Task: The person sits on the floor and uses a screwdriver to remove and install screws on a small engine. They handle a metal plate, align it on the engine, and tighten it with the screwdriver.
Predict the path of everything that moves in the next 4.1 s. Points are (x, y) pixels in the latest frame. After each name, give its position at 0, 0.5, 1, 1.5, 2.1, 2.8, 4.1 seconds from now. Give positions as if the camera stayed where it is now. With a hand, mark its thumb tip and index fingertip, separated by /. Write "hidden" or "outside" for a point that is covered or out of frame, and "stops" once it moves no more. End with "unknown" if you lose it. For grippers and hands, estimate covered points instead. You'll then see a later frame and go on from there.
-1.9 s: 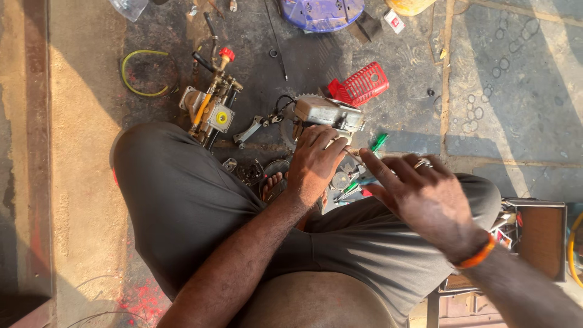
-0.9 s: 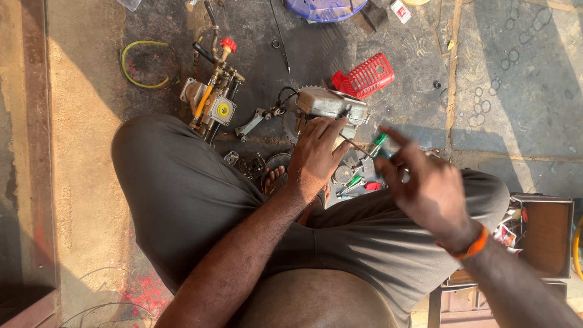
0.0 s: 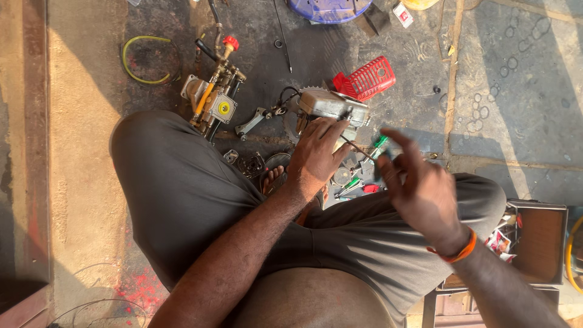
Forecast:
right hand: (384, 164)/(395, 136) (385, 147)/(377, 133) (386, 146)/(365, 141) (397, 148)/(387, 133) (381, 181)/(397, 131) (401, 150)/(386, 138) (379, 154)/(382, 131)

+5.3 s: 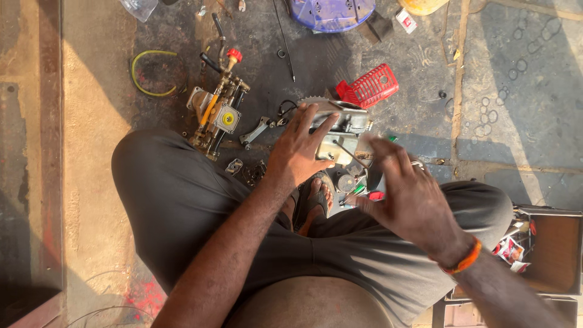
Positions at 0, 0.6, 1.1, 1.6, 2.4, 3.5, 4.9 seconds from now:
blue T-handle screwdriver: (363, 165) (349, 153) (355, 159) (354, 155) (361, 175) (352, 181) (361, 186)
left hand: (332, 164)/(336, 111) (334, 168)/(336, 106) (331, 168)/(331, 108) (335, 165)/(332, 107) (339, 166)/(331, 109) (337, 170)/(333, 130) (342, 166)/(334, 156)
right hand: (352, 196)/(371, 138) (345, 171)/(365, 169) (339, 170)/(364, 162) (362, 165)/(366, 157) (369, 186)/(373, 177) (342, 193)/(376, 135) (375, 183)/(392, 150)

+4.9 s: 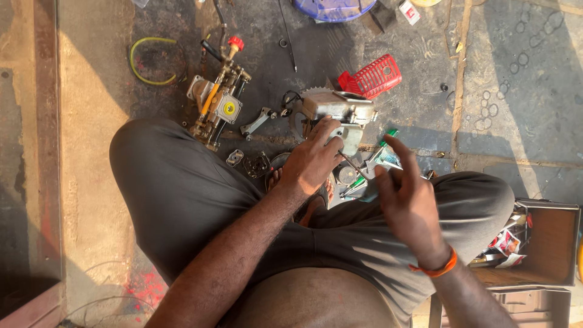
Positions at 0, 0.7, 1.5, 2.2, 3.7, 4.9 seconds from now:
left hand: (345, 157)/(336, 147) (342, 158)/(336, 146) (335, 149)/(335, 141) (335, 152)/(333, 139) (335, 153)/(333, 135) (334, 158)/(339, 111)
right hand: (378, 174)/(395, 141) (372, 210)/(395, 154) (370, 198)/(399, 142) (376, 164)/(363, 154) (377, 174)/(377, 156) (374, 175)/(377, 153)

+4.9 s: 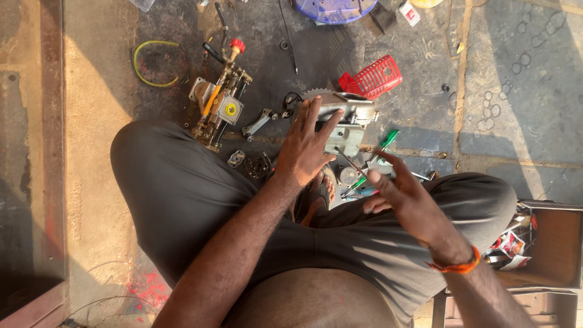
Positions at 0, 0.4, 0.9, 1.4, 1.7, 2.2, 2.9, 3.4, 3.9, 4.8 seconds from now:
blue T-handle screwdriver: (363, 175) (366, 176) (364, 177) (365, 177) (365, 174) (364, 173) (366, 171) (359, 174) (349, 165) (345, 174)
left hand: (335, 159)/(339, 112) (330, 160)/(339, 111) (330, 158)/(338, 111) (330, 157)/(339, 110) (332, 157)/(340, 110) (336, 158)/(341, 110) (343, 162)/(345, 107) (341, 159)/(344, 106) (338, 160)/(341, 108) (343, 161)/(331, 102)
right hand: (374, 175)/(377, 153) (378, 164)/(362, 157) (379, 166)/(361, 160) (379, 169)/(369, 157) (376, 181)/(383, 157) (369, 178)/(388, 146) (380, 172)/(380, 166) (369, 198)/(382, 176) (347, 197)/(356, 167) (331, 174)/(347, 171)

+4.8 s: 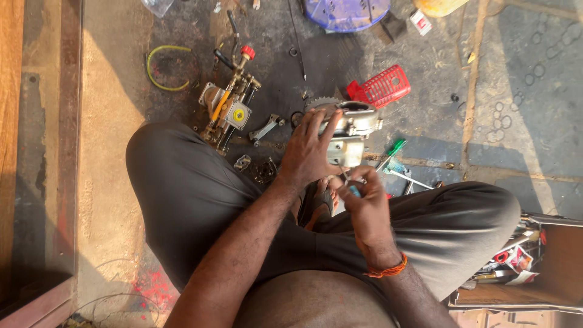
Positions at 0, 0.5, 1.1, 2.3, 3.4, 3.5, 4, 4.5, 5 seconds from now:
small silver engine: (345, 126) (342, 125) (333, 126) (340, 125) (336, 123) (337, 125) (337, 121) (333, 120) (327, 115)
blue T-handle screwdriver: (349, 184) (340, 169) hidden hidden hidden hidden hidden hidden hidden
left hand: (348, 170)/(338, 111) (341, 166)/(333, 106) (308, 132)/(307, 153) (324, 143)/(321, 133) (316, 137)/(308, 120) (318, 133)/(314, 125) (311, 119)/(318, 100) (306, 118)/(291, 97) (302, 118)/(291, 116)
right hand: (335, 183)/(351, 181) (338, 194)/(324, 183) (483, 215)/(476, 213) (395, 117)/(384, 117) (380, 119)/(376, 113) (384, 121)/(382, 115) (360, 142)/(367, 128) (361, 138)/(364, 136) (360, 136)/(355, 140)

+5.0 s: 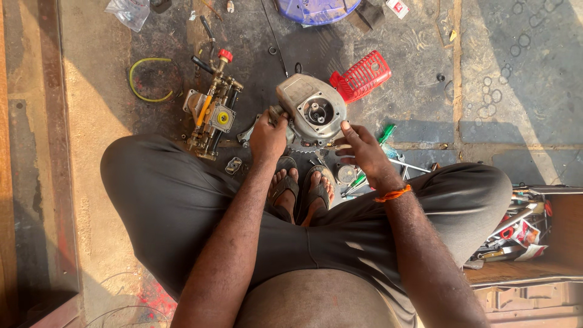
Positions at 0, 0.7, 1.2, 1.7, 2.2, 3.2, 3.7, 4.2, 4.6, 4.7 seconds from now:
left hand: (287, 113)/(278, 112) (290, 111)/(275, 100) (259, 89)/(254, 84) (224, 164)/(223, 166) (217, 211)/(217, 216) (76, 172)/(119, 158) (127, 170)/(105, 159) (151, 149)/(109, 145) (193, 122)/(155, 103) (226, 110)/(205, 92)
right hand: (346, 124)/(344, 129) (340, 129)/(340, 123) (380, 113)/(393, 99) (426, 181)/(420, 183) (401, 203)/(395, 205) (530, 198)/(509, 189) (390, 155)/(403, 150) (313, 163)/(329, 160) (307, 156)/(306, 152) (305, 157)/(304, 155)

